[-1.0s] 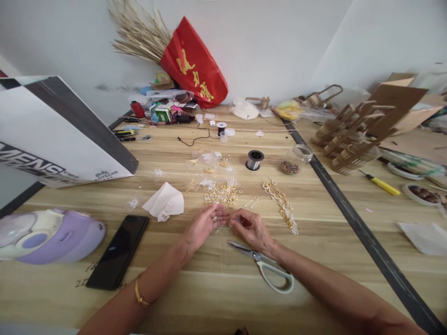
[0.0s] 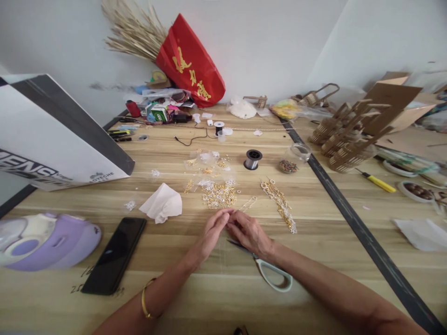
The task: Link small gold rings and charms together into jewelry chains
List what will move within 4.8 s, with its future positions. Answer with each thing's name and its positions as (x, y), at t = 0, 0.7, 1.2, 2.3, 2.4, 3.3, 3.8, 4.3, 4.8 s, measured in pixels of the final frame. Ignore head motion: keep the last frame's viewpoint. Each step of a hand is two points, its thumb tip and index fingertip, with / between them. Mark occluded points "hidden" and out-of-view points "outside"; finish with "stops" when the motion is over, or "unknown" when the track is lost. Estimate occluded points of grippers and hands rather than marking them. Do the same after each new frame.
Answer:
left hand: (230, 215)/(235, 211) (231, 220)/(227, 222) (232, 222)/(229, 220) (231, 223)/(227, 220) (230, 222)/(227, 218) (228, 222)/(226, 222) stops

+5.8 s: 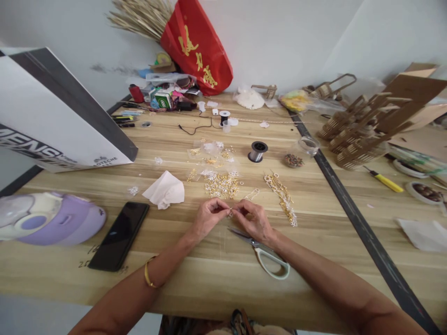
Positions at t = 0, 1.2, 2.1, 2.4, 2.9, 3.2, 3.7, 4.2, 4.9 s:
left hand: (233, 212)/(229, 211) (226, 204)/(223, 203) (226, 204)/(223, 203) (226, 204)/(222, 203) (226, 205)/(223, 204) (228, 206)/(225, 206) (232, 209)/(228, 210) stops
right hand: (233, 212)/(233, 214) (236, 212)/(232, 204) (236, 212)/(223, 210) (232, 214)/(225, 212) (231, 215)/(228, 217) (232, 213)/(232, 215) (236, 213)/(237, 216) stops

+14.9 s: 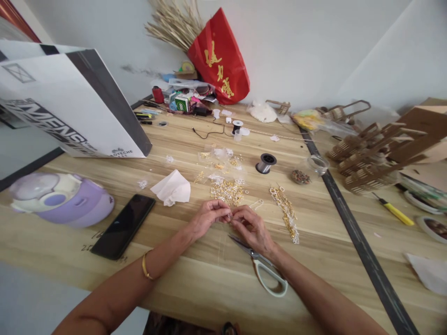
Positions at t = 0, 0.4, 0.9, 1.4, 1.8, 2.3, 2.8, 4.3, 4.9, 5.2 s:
left hand: (232, 212)/(230, 212) (237, 217)/(234, 217) (237, 218)/(233, 214) (237, 223)/(236, 212) (236, 220)/(235, 219) (235, 218)/(234, 220) (235, 217)/(234, 219) (235, 218)/(236, 219) (236, 214)/(234, 217) (235, 215)/(233, 216)

